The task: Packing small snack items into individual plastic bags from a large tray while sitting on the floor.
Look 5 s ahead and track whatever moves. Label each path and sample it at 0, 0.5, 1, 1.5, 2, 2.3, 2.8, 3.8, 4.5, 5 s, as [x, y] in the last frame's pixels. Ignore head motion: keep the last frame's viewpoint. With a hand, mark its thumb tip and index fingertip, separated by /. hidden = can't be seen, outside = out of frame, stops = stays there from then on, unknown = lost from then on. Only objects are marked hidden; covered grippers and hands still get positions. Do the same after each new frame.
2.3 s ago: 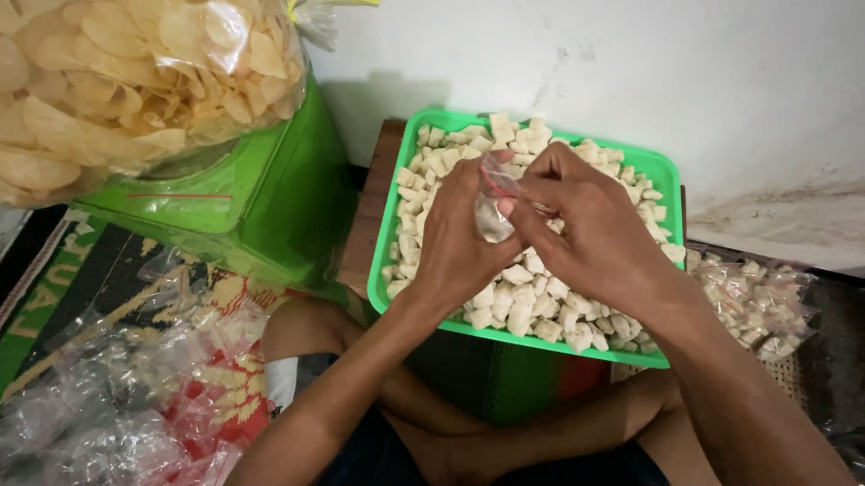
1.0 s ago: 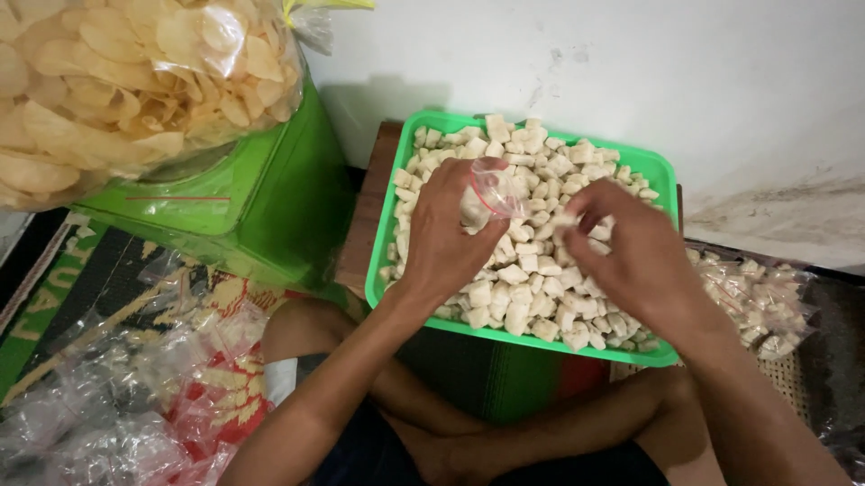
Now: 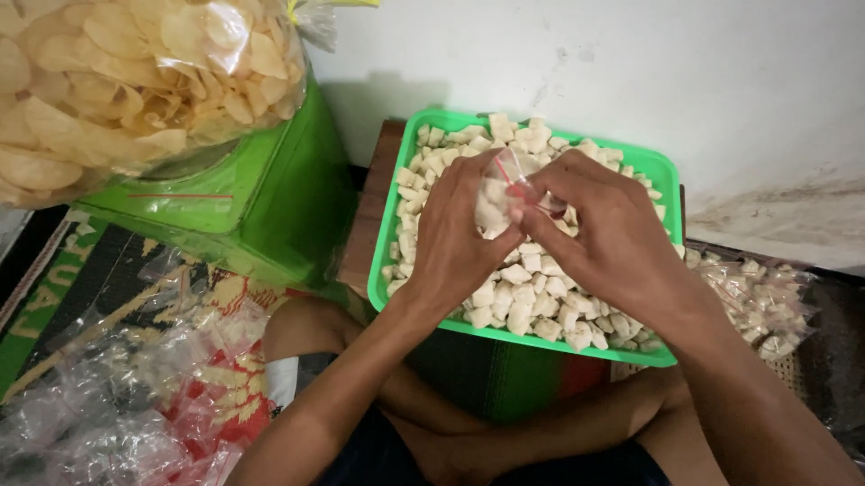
small clear zip bag with red seal: [503, 194] [483, 183] [470, 190] [465, 192] [484, 196] [481, 203] [484, 201] [479, 199] [483, 197] [490, 211]
small pale snack piece: hidden hidden hidden [548, 165] [516, 183] [500, 206] [493, 196] hidden hidden hidden
large pale square snack piece: [534, 139] [534, 139] [534, 139] [534, 139] [534, 139] [534, 139] [534, 139] [538, 135] [539, 139] [500, 207]
left hand: [528, 214]/[498, 151] [498, 201]/[485, 167] [496, 200]/[473, 177] [487, 202]/[462, 177] [494, 211]/[486, 177] [500, 218]/[493, 174] [511, 209]/[494, 184] [503, 221]/[489, 172] [500, 218]/[493, 169] [511, 224]/[505, 175]
right hand: [524, 196]/[520, 202] [575, 152]/[571, 149] [538, 158]/[527, 133] [529, 174]/[536, 153] [531, 185]/[527, 161] [517, 206]/[508, 184] [513, 205]/[494, 173] [544, 150]/[547, 129] [561, 137]/[568, 129] [519, 207]/[521, 198]

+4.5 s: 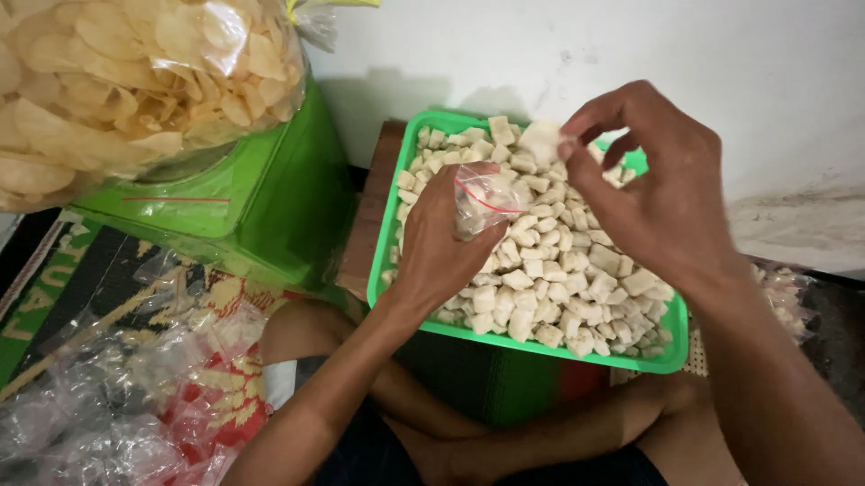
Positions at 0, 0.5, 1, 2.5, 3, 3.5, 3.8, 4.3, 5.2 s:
small clear zip bag with red seal: [484, 200] [490, 214] [487, 213] [490, 201] [495, 198] [499, 212] [495, 216] [495, 210] [507, 218]
large pale square snack piece: [541, 142] [501, 210] hidden hidden hidden hidden hidden hidden hidden
left hand: [500, 220]/[494, 171] [512, 227]/[506, 177] [516, 232]/[492, 164] [527, 225]/[499, 176] [530, 220]/[519, 183] [531, 231]/[520, 194] [521, 224]/[507, 212] [494, 196]/[475, 196] [487, 197]/[481, 190]
right hand: [563, 139]/[571, 132] [521, 211]/[523, 202] [495, 223]/[497, 194] [518, 184]/[523, 185] [517, 190]/[527, 191] [518, 199]/[524, 214] [516, 206]/[521, 220] [534, 188]/[544, 165] [539, 198]/[542, 203]

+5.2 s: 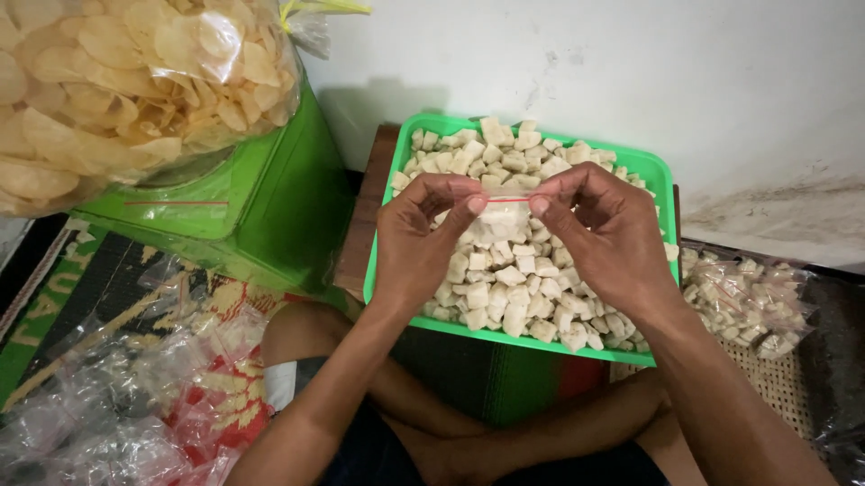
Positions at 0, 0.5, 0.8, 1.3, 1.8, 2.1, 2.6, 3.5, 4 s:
left hand: [481, 198]/[475, 192] [492, 204]/[491, 185] [500, 212]/[500, 206] [497, 217]/[496, 215] [497, 218]/[493, 222] [494, 218]/[493, 216] [479, 210]/[478, 209] [479, 213]/[474, 207] [482, 208]/[480, 199]
right hand: [533, 199]/[536, 204] [527, 207]/[528, 207] [521, 212]/[523, 203] [512, 215]/[517, 215] [511, 218]/[515, 221] [516, 215]/[516, 216] [529, 208]/[529, 209] [538, 208]/[538, 207] [541, 208]/[539, 198]

